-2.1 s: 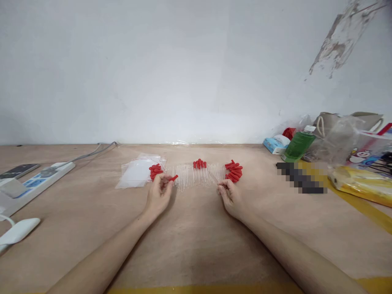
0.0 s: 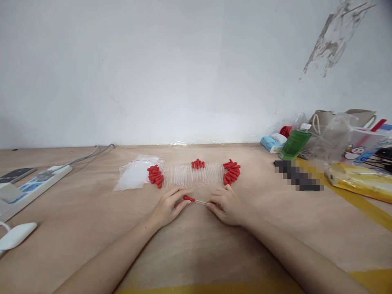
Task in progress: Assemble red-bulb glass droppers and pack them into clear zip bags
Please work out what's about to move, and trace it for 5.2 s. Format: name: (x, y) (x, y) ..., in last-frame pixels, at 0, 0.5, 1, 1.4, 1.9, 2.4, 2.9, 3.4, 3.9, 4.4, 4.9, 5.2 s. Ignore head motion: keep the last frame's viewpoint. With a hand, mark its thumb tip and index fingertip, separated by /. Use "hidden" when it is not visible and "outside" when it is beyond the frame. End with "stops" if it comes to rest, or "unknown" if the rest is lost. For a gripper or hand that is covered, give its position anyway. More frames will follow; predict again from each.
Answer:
red rubber bulb: (189, 198) (201, 160) hidden hidden hidden hidden hidden hidden hidden hidden hidden hidden
clear glass dropper tube: (202, 203) (205, 168) hidden hidden hidden hidden hidden hidden hidden hidden hidden hidden
red rubber bulb: hidden hidden hidden hidden hidden hidden hidden hidden (163, 177) (184, 190) (187, 199) (188, 201)
clear glass dropper tube: hidden hidden hidden hidden hidden (208, 185) (206, 186) (204, 187) (203, 187) (199, 192) (200, 198) (201, 199)
left hand: (187, 199)/(191, 192) (160, 180)/(159, 176) (160, 180)/(159, 178) (161, 180)/(159, 178) (159, 179)/(159, 177) (160, 180)/(161, 178) (159, 180)/(161, 179) (157, 179)/(160, 176) (165, 181)/(165, 173) (186, 194)/(188, 188) (189, 201)/(193, 201) (192, 204)/(194, 204)
right hand: (209, 202)/(212, 208) (206, 167)/(206, 175) (201, 170)/(204, 176) (191, 174)/(195, 177) (195, 173)/(196, 176) (213, 189)/(213, 192) (212, 191)/(208, 189) (212, 193)/(209, 192) (210, 193)/(208, 193) (206, 196)/(204, 197) (206, 198)/(205, 201) (207, 199)/(207, 203)

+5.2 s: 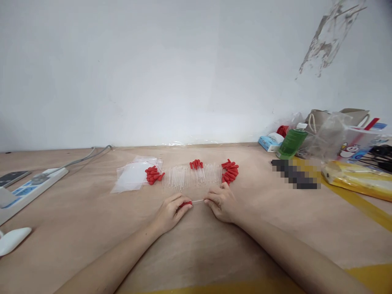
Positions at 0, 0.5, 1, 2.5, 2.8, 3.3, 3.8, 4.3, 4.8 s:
red rubber bulb: (187, 203) (186, 201) (196, 168) hidden hidden hidden hidden hidden hidden
clear glass dropper tube: (200, 200) (197, 201) (200, 178) hidden hidden hidden hidden hidden hidden
red rubber bulb: hidden hidden hidden hidden (224, 164) (209, 188) (207, 191) (203, 195) (204, 199)
clear glass dropper tube: hidden hidden hidden hidden hidden hidden (186, 194) (191, 197) (192, 200)
left hand: (190, 205)/(193, 205) (187, 204)/(192, 202) (176, 188)/(176, 183) (179, 187)/(176, 185) (184, 178)/(179, 177) (186, 175)/(179, 175) (183, 196)/(183, 196) (184, 201)/(190, 197) (183, 203)/(192, 198)
right hand: (206, 200)/(205, 204) (202, 203)/(204, 213) (201, 182)/(203, 188) unknown

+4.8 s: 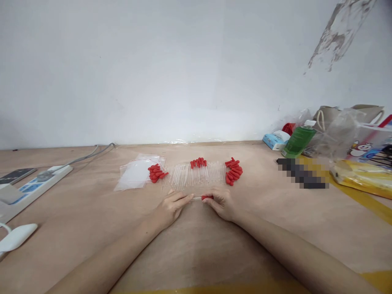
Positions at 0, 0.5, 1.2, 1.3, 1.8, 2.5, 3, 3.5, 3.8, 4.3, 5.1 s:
red rubber bulb: (207, 198) (206, 201) (206, 193) (210, 184) (197, 157) hidden hidden hidden hidden hidden hidden
clear glass dropper tube: (195, 198) (194, 201) (195, 197) (203, 197) hidden hidden hidden hidden hidden hidden hidden
red rubber bulb: hidden hidden hidden hidden hidden hidden hidden (223, 166) (207, 190) (205, 195) (207, 199)
clear glass dropper tube: hidden hidden hidden hidden hidden hidden hidden (193, 187) (191, 193) (193, 196) (196, 200)
left hand: (186, 202)/(195, 197) (189, 205)/(196, 199) (191, 205)/(196, 197) (191, 205)/(195, 194) (188, 200)/(192, 198) (188, 171)/(182, 171) (188, 169)/(182, 170) (185, 189)/(187, 188) (182, 198)/(188, 194) (185, 201)/(190, 197) (188, 205)/(198, 198)
right hand: (205, 199)/(201, 200) (203, 204)/(199, 203) (206, 196)/(204, 189) (209, 186)/(207, 179) (197, 158)/(198, 156) (242, 158)/(240, 158) (235, 160)/(235, 161) (224, 167)/(225, 165) (205, 193)/(204, 185) (203, 198)/(199, 196) (205, 201)/(201, 201)

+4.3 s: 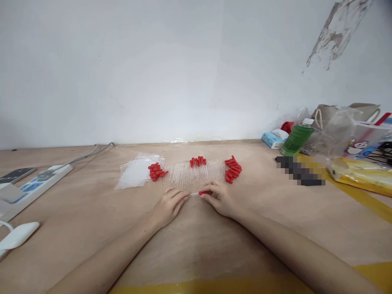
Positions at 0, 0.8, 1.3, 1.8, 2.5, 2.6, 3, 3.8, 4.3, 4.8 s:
red rubber bulb: (205, 193) (207, 197) (206, 199) (221, 164) (204, 162) (204, 162) hidden hidden hidden hidden
clear glass dropper tube: (193, 194) (196, 198) (195, 200) (208, 177) hidden hidden hidden hidden hidden hidden
red rubber bulb: hidden hidden hidden hidden hidden hidden hidden (239, 147) (206, 192) (206, 198)
left hand: (185, 199)/(191, 195) (189, 202)/(198, 196) (190, 204)/(200, 198) (183, 193)/(185, 182) (177, 191)/(177, 185) (176, 187)/(175, 183) (185, 167)/(179, 167) (182, 162)/(180, 164) (184, 199)/(188, 197) (186, 203)/(194, 201)
right hand: (203, 196)/(199, 194) (204, 199)/(201, 198) (202, 203)/(199, 203) (216, 165)/(217, 161) (205, 150)/(210, 145) (219, 148)/(223, 147) (230, 157)/(235, 159) (237, 143)/(235, 144) (205, 196)/(201, 191) (205, 201)/(200, 199)

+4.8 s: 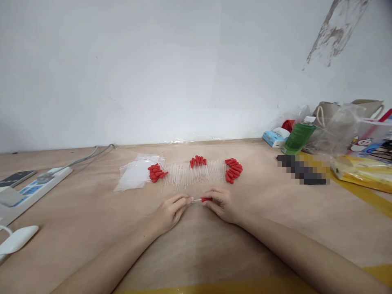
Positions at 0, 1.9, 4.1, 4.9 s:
red rubber bulb: (206, 199) hidden (194, 157) (194, 157)
red rubber bulb: hidden hidden (232, 148) (203, 190)
left hand: (186, 205)/(194, 202) (192, 204)/(197, 198) (186, 171)/(178, 170) (184, 195)/(188, 193)

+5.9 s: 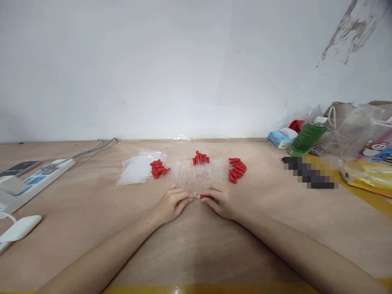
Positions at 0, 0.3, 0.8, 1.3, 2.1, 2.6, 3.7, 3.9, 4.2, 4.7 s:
red rubber bulb: (206, 197) (205, 198) (207, 186) (224, 143) hidden hidden hidden hidden hidden hidden
clear glass dropper tube: (195, 197) (196, 199) (195, 191) (215, 152) hidden hidden hidden hidden hidden hidden
clear glass dropper tube: hidden hidden hidden hidden hidden hidden hidden hidden (184, 179) (194, 187)
left hand: (192, 199)/(197, 198) (193, 200)/(197, 201) (192, 196)/(193, 184) (183, 189)/(185, 181) (185, 185)/(185, 180) (193, 171)/(194, 168) (194, 167)/(188, 168) (190, 166)/(184, 171) (180, 181)/(179, 184) (185, 190)/(191, 186)
right hand: (205, 199)/(199, 198) (203, 201)/(199, 201) (204, 190)/(202, 185) (222, 142)/(221, 138) (212, 169)/(211, 164) (215, 186)/(212, 181) (216, 184)/(212, 181) (229, 166)/(226, 165) (240, 155)/(240, 156) (236, 155)/(237, 155)

